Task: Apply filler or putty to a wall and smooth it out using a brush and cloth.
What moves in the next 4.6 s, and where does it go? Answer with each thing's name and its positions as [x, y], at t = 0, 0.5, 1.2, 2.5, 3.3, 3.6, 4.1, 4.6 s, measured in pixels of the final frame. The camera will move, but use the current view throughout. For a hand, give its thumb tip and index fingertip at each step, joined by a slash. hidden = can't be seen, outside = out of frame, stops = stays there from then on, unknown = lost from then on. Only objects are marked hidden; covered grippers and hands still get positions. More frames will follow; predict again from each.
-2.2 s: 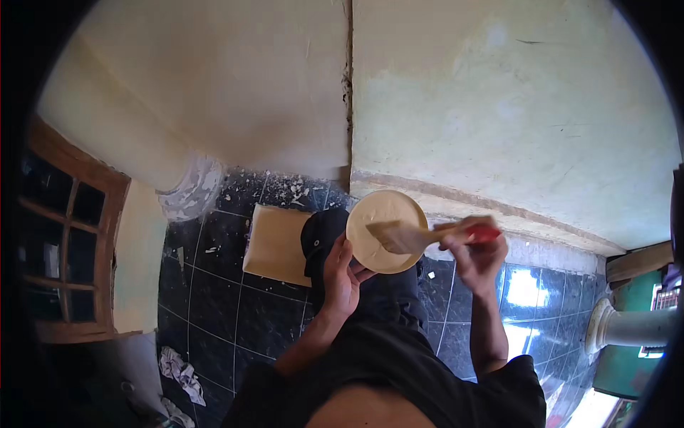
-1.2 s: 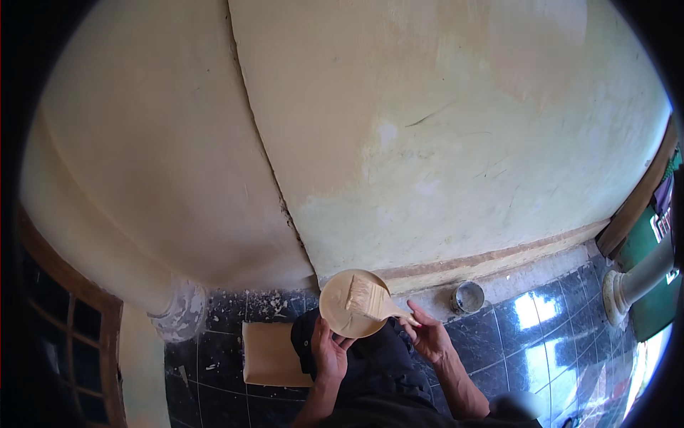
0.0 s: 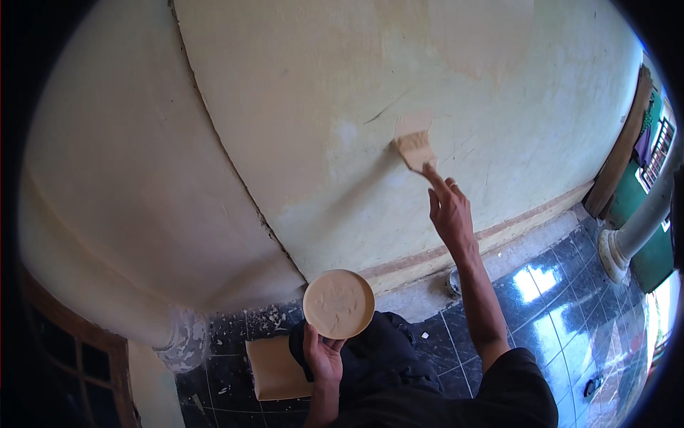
round beige putty dish: [339, 304] [340, 302] [338, 301] [334, 303] [331, 303] [328, 301] [332, 305] [324, 305]
wide paintbrush with red-tipped handle: [420, 159] [454, 23] hidden [412, 15] [440, 102] [446, 128] [453, 45] hidden
left hand: [308, 327]/[315, 315] [309, 326]/[317, 312] [308, 324]/[314, 312] [306, 327]/[314, 317] [301, 328]/[307, 314] [297, 326]/[304, 311] [300, 328]/[308, 314] [295, 331]/[301, 317]
right hand: [434, 193]/[430, 167] [487, 57]/[464, 35] outside outside outside [466, 128]/[463, 121] [480, 74]/[467, 52] outside

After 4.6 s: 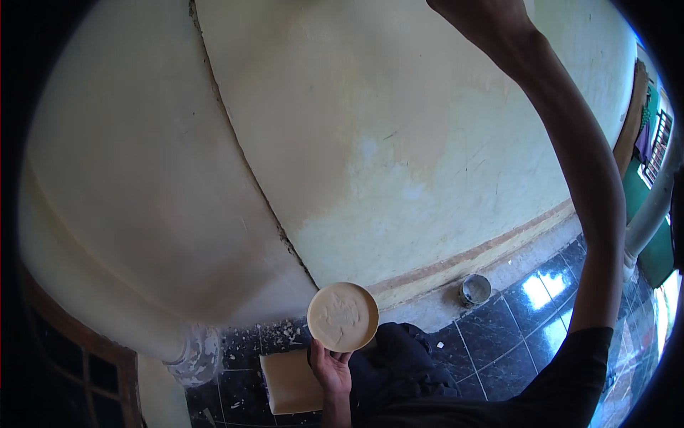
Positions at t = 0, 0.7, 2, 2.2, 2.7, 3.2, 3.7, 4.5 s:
round beige putty dish: [343, 317] [343, 320] [337, 320] [341, 323] [341, 322] [341, 324] [350, 324] [364, 327]
wide paintbrush with red-tipped handle: hidden hidden hidden [429, 159] [424, 82] [422, 94] [417, 255] [374, 322]
left hand: [314, 342]/[320, 329] [311, 344]/[320, 331] [308, 345]/[317, 331] [311, 349]/[318, 335] [309, 347]/[318, 333] [311, 348]/[318, 335] [319, 347]/[325, 334] [336, 346]/[341, 334]
right hand: outside [495, 56]/[469, 39] [498, 71]/[491, 56] [450, 186]/[441, 167] [457, 116]/[441, 93] [462, 120]/[440, 102] [439, 261]/[436, 251] [396, 317]/[390, 309]

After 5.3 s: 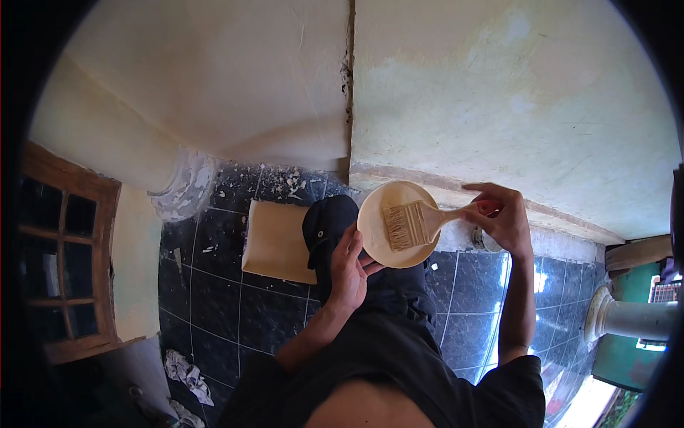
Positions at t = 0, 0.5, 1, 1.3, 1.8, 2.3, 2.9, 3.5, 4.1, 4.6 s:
round beige putty dish: [399, 224] [403, 226] [398, 224] [396, 220] [384, 214] [383, 212] [383, 210] [381, 205] [375, 207] [372, 210]
wide paintbrush with red-tipped handle: [431, 220] [419, 219] [459, 203] [456, 198] [514, 127] [578, 27] hidden hidden outside [491, 56]
left hand: [357, 232]/[366, 220] [360, 233]/[368, 221] [354, 234]/[363, 221] [353, 229]/[364, 216] [340, 226]/[350, 212] [338, 224]/[350, 211] [339, 221]/[353, 210] [336, 218]/[349, 207] [330, 221]/[342, 209] [327, 224]/[342, 210]
right hand: [462, 213]/[463, 197] [424, 262]/[431, 248] [508, 202]/[501, 197] [491, 205]/[483, 200] [525, 147]/[537, 145] [582, 71]/[588, 63] unknown

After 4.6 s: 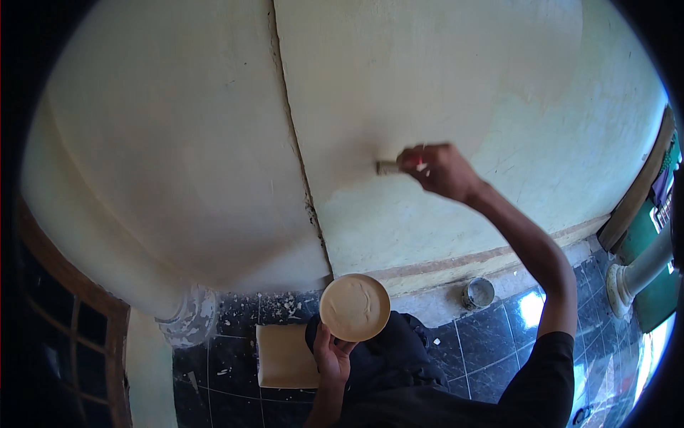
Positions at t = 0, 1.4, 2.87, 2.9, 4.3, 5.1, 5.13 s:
wide paintbrush with red-tipped handle: [394, 167] [430, 114] [388, 208] [387, 217] [444, 180] [487, 123] [496, 105]
right hand: [406, 167]/[401, 163] [456, 144]/[450, 139] [396, 216]/[390, 215] [391, 227]/[384, 226] [457, 191]/[451, 192] [510, 145]/[508, 144] [518, 132]/[515, 131]

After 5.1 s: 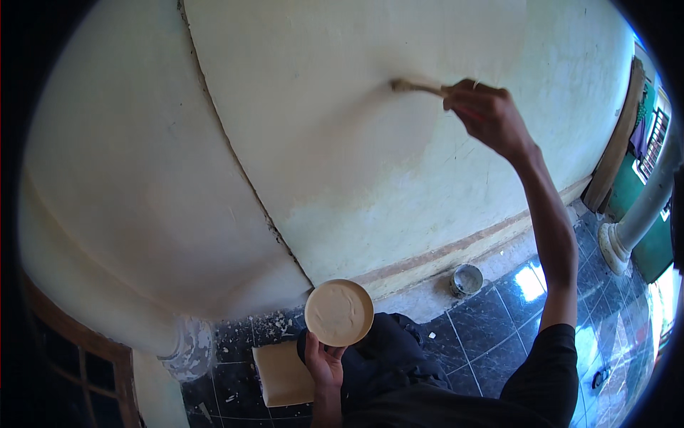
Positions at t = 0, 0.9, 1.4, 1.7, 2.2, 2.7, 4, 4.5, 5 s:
round beige putty dish: [339, 312] [344, 308] [339, 308] [335, 309] [324, 313] [320, 324] [313, 329] stops
wide paintbrush with red-tipped handle: [429, 90] outside [355, 147] outside [290, 134] [277, 221] [287, 215] [296, 208] [352, 230]
left hand: [310, 335]/[318, 323] [315, 330]/[323, 319] [309, 331]/[317, 320] [308, 333]/[316, 323] [299, 338]/[306, 327] [295, 349]/[302, 336] [290, 355]/[296, 341] stops
right hand: [457, 111]/[453, 111] [443, 16]/[433, 10] [374, 162]/[367, 161] outside [305, 129]/[296, 124] [290, 239]/[280, 242] [298, 223]/[306, 226] [311, 216]/[320, 224] [371, 229]/[380, 218]

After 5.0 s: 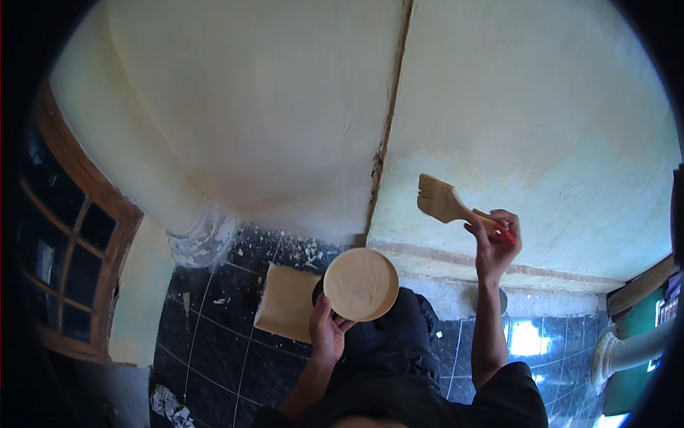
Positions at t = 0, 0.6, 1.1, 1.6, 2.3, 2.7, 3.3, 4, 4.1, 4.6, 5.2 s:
round beige putty dish: [361, 285] [392, 290] [394, 290] [394, 289] [395, 287] [396, 290] [409, 290] [401, 289] [401, 291] [393, 274] [366, 276]
wide paintbrush with red-tipped handle: [457, 209] [407, 286] [410, 288] [441, 272] [427, 274] [422, 276] [444, 273] [436, 277] [437, 281] [457, 255] [456, 212]
left hand: [325, 298]/[333, 286] [356, 298]/[363, 287] [356, 298]/[363, 289] unknown
right hand: [476, 219]/[490, 213] [426, 270]/[443, 261] [438, 284]/[436, 276] [467, 267]/[465, 260] [450, 266]/[450, 262] [445, 263]/[446, 260] [468, 272]/[470, 265] [450, 287]/[453, 278] [450, 288]/[450, 284] [480, 263]/[485, 256] [456, 231]/[451, 233]

